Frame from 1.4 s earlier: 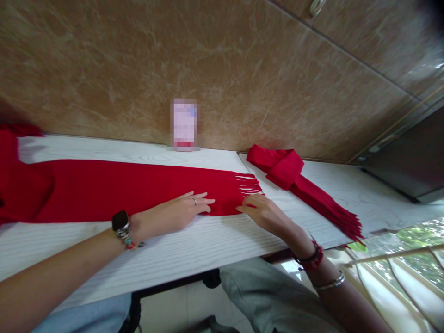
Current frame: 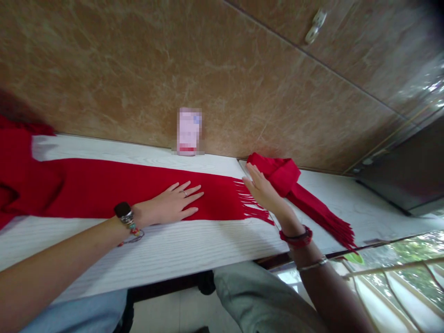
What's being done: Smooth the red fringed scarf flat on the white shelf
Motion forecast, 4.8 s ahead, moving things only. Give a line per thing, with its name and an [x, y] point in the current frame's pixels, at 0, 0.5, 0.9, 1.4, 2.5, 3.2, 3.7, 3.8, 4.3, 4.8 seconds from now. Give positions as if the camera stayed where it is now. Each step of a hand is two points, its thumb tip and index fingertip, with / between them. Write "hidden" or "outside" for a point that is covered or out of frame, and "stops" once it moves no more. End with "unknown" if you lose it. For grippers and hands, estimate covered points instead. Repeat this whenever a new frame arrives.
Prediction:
long red fringed scarf: [149, 185] [144, 186] [138, 186] [141, 187] [137, 186] [137, 184] [146, 186] stops
left hand: [196, 209]/[203, 194] [197, 210]/[200, 191] [176, 182]/[175, 171] unknown
right hand: [237, 183]/[238, 168] [233, 201]/[230, 194] [183, 184]/[186, 170] [244, 185]/[241, 181] [245, 189]/[243, 178] [257, 201]/[251, 196] [272, 216]/[270, 222] [272, 213]/[269, 218] [264, 215]/[257, 219] [265, 214]/[259, 220]

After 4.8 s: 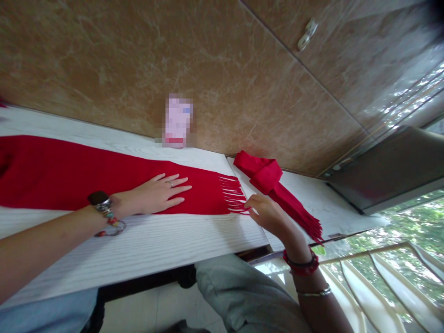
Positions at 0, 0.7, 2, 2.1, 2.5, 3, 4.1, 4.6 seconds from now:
right hand: [248, 210]/[243, 215] [239, 210]/[233, 214] [241, 207]/[234, 210] [241, 207]/[235, 209] [241, 213]/[234, 217] [241, 204]/[235, 206] [241, 212]/[234, 215] [238, 206]/[233, 209]

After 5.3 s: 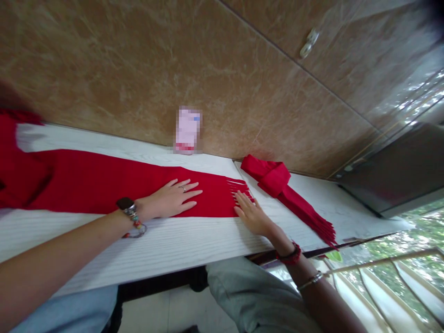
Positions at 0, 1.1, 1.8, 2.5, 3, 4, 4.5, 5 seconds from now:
long red fringed scarf: [143, 183] [128, 186] [123, 187] [125, 187] [124, 186] [134, 184] [139, 183] [139, 184]
left hand: [193, 203]/[200, 192] [170, 186]/[171, 175] [143, 173]/[143, 162] [156, 174]/[161, 166] [167, 175]/[171, 164] [176, 212]/[182, 200] [166, 209]/[180, 206] [170, 207]/[183, 203]
right hand: [233, 208]/[230, 194] [177, 184]/[177, 171] [217, 174]/[218, 165] [213, 182]/[210, 174] [207, 176]/[207, 165] [214, 205]/[205, 193] [207, 214]/[202, 207] [212, 208]/[207, 206]

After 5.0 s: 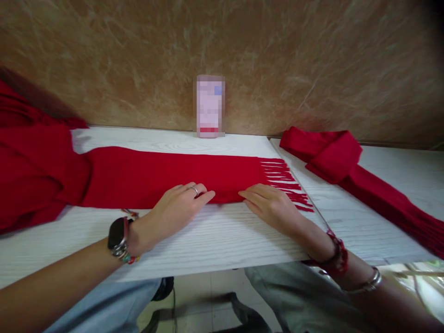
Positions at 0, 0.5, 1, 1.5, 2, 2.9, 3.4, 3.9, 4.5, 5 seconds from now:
left hand: [199, 198]/[212, 194] [203, 199]/[207, 202] [209, 204]/[213, 204] [213, 207]/[217, 206] [209, 223]/[224, 211] [213, 221]/[223, 211] [232, 229]/[245, 214] [227, 207]/[238, 206] [241, 202]/[242, 205] [243, 210]/[248, 210]
right hand: [246, 200]/[239, 196] [245, 201]/[240, 202] [241, 204]/[237, 204] [240, 207]/[231, 205] [246, 212]/[232, 212] [275, 210]/[266, 213] [271, 218]/[259, 219] [267, 207]/[252, 205] [267, 200]/[259, 205] [279, 208]/[273, 216]

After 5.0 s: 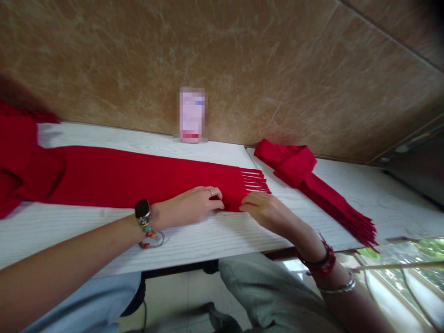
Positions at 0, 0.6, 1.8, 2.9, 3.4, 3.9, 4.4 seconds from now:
long red fringed scarf: [151, 179] [150, 180] [139, 181] [137, 176] [139, 176] [157, 178] [160, 175]
left hand: [216, 209]/[222, 210] [215, 219]/[224, 209] [214, 221]/[224, 209] [186, 180]/[190, 169] [177, 180]/[179, 167] [174, 178]/[176, 165] [189, 191]/[196, 178]
right hand: [247, 207]/[243, 215] [237, 210]/[225, 197] [229, 168]/[222, 160] [211, 180]/[207, 167] [208, 189]/[201, 173] [233, 216]/[216, 184] [232, 210]/[218, 184]

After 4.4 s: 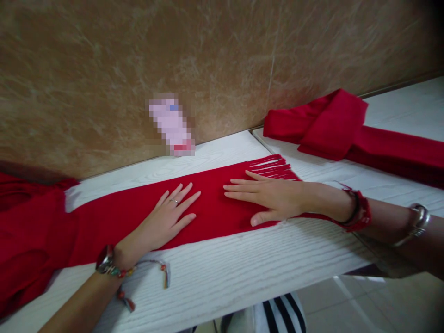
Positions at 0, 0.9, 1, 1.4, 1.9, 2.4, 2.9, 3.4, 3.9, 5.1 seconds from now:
long red fringed scarf: [151, 213] [133, 219] [133, 219] [126, 220] [127, 219] [126, 221] stops
left hand: [195, 213]/[200, 194] [182, 208]/[182, 189] [178, 210]/[178, 190] [154, 260]/[167, 234] [152, 239]/[162, 232] [159, 242]/[165, 240] [155, 261]/[170, 252] [159, 270]/[176, 248] [161, 262]/[175, 243] [157, 267]/[175, 247]
right hand: [249, 227]/[222, 197] [190, 232]/[178, 202] [183, 237]/[175, 205] [184, 250]/[172, 230] [183, 238]/[182, 232] [176, 249]/[184, 244] [188, 256]/[175, 256] [191, 246]/[177, 239] [188, 250]/[177, 238] [183, 254]/[178, 250]

